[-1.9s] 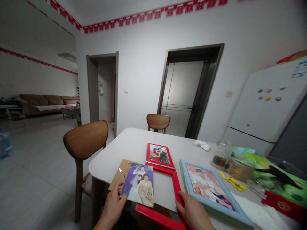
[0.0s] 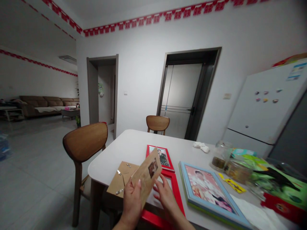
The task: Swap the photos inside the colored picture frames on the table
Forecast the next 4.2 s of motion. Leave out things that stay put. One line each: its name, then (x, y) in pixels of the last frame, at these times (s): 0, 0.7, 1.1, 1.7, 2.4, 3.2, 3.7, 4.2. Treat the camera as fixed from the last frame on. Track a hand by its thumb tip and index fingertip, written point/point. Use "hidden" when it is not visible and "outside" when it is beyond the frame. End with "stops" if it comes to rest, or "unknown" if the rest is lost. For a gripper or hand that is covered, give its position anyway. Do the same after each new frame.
brown cardboard frame backing: (123, 180) (123, 180) (123, 180) (123, 180) (119, 176) (150, 183) (163, 192) (162, 189)
purple wedding photo with cream back: (146, 177) (163, 195) (160, 193) (160, 196) (160, 196) (160, 196) hidden hidden
left hand: (142, 178)/(144, 171) (151, 209)/(150, 189) (153, 219)/(154, 199) (140, 207)/(143, 186) (121, 195)/(131, 184) (146, 192)/(151, 183) (165, 222)/(163, 202) outside/(157, 204)
right hand: (156, 178)/(158, 171) (176, 187)/(175, 177) (170, 186)/(169, 178) (164, 193)/(163, 186) (133, 205)/(133, 180) (169, 199)/(163, 189) (182, 215)/(176, 203) (168, 200)/(166, 191)

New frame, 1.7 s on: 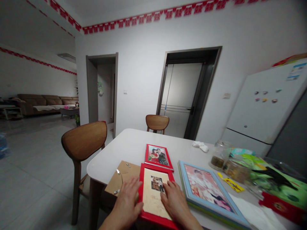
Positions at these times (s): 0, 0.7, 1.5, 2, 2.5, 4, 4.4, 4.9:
brown cardboard frame backing: (123, 178) (118, 176) (150, 183) (163, 192) (161, 189) (156, 185) stops
left hand: (140, 207)/(142, 185) (121, 195)/(130, 183) (145, 191)/(151, 183) (164, 222)/(163, 201) (159, 229)/(156, 203) (154, 219)/(154, 197) (159, 224)/(158, 199) (159, 226)/(154, 207)
right hand: (163, 192)/(162, 185) (132, 204)/(133, 179) (168, 198)/(162, 188) (182, 214)/(175, 202) (168, 199)/(165, 190) (157, 213)/(154, 215) (149, 187)/(145, 185) (148, 187)/(141, 184)

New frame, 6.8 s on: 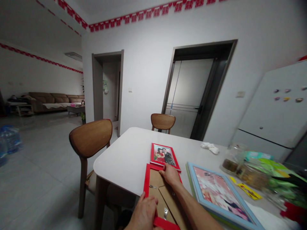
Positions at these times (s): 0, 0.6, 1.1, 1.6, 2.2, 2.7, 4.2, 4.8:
red picture frame: (166, 194) (167, 194) (190, 178) (222, 188) (227, 189) (217, 179) stops
brown cardboard frame backing: (163, 195) (182, 203) hidden hidden hidden hidden hidden hidden
purple wedding photo with cream back: hidden hidden (187, 176) (220, 186) (225, 187) (217, 178) stops
red picture frame: (165, 156) (165, 156) (165, 156) (165, 156) (165, 156) (169, 154) (162, 183) (167, 191)
brown cardboard frame backing: hidden hidden hidden hidden hidden hidden (164, 183) (167, 190)
left hand: outside/(160, 203) (170, 228)/(171, 203) (194, 193)/(176, 171) (212, 200)/(204, 183) (201, 202)/(192, 181) (180, 173)/(177, 160) (152, 194)/(143, 181) (154, 211)/(150, 190)
right hand: (162, 171)/(164, 170) (184, 176)/(181, 175) (206, 188)/(202, 177) (240, 189)/(236, 183) (216, 210)/(218, 192) (213, 198)/(216, 182) (170, 197)/(169, 186) (175, 206)/(171, 194)

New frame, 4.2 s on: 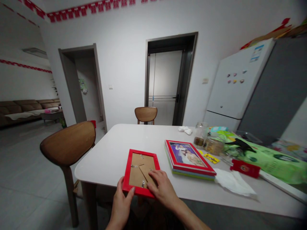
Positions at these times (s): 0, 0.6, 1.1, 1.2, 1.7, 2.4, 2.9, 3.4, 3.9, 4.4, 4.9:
red picture frame: (142, 171) (148, 177) (148, 177) (149, 179) (148, 180) (148, 179) (149, 180) (149, 181) (149, 181) (143, 177) (146, 178)
brown cardboard frame backing: (142, 171) (142, 177) (141, 173) (140, 178) (140, 180) (134, 180) (135, 182) (136, 176) (110, 172) (92, 178) (92, 178)
left hand: (132, 184)/(125, 175) (136, 198)/(132, 181) (141, 204)/(140, 187) (140, 205)/(140, 186) (140, 205)/(140, 184) (142, 206)/(141, 185) (141, 207)/(141, 188) (139, 190)/(137, 175) (108, 173)/(109, 166) (121, 183)/(122, 172) (130, 189)/(132, 181)
right hand: (149, 182)/(149, 172) (154, 188)/(151, 179) (145, 184)/(141, 182) (151, 178)/(147, 174) (157, 170)/(154, 172) (141, 164)/(142, 163) (144, 169)/(144, 163) (149, 173)/(147, 167) (160, 176)/(160, 173) (154, 184)/(152, 181) (162, 180)/(162, 170)

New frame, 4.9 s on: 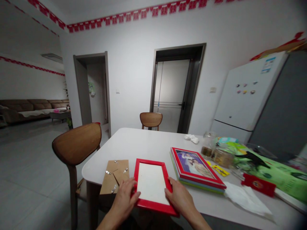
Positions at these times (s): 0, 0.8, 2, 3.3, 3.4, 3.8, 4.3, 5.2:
red picture frame: (153, 184) (156, 179) (160, 187) (154, 184) stops
brown cardboard frame backing: (116, 176) (116, 176) (116, 176) (116, 176) (116, 176) (116, 176) (108, 177) (154, 184)
photo of couple in red dress and dark suit: (152, 183) (155, 172) (138, 178) (158, 180) (158, 179) (155, 177) (152, 179) hidden
left hand: (137, 194)/(139, 186) (164, 189)/(160, 173) (132, 195)/(142, 180) (142, 184)/(138, 171) (144, 194)/(143, 179) (147, 203)/(149, 197) (113, 200)/(120, 180) (151, 192)/(153, 180)
right hand: (169, 188)/(169, 178) (165, 175)/(172, 164) (176, 184)/(175, 176) (166, 176)/(162, 172) (166, 176)/(161, 172) (163, 174)/(163, 173) (159, 178)/(159, 172) (166, 197)/(164, 184)

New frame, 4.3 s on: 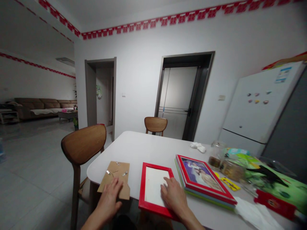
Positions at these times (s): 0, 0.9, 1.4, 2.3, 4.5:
red picture frame: (159, 188) (159, 188) (159, 188) (157, 189) (157, 194)
brown cardboard frame backing: (116, 178) (160, 188) (158, 187) (156, 188) (157, 194)
left hand: (117, 203)/(124, 184) (156, 199)/(158, 187) (159, 209)/(159, 196) (153, 214)/(152, 193) (158, 220)/(164, 207)
right hand: (163, 185)/(164, 179) (171, 206)/(169, 192) (167, 203)/(165, 193) (165, 196)/(161, 187) (172, 173)/(170, 173)

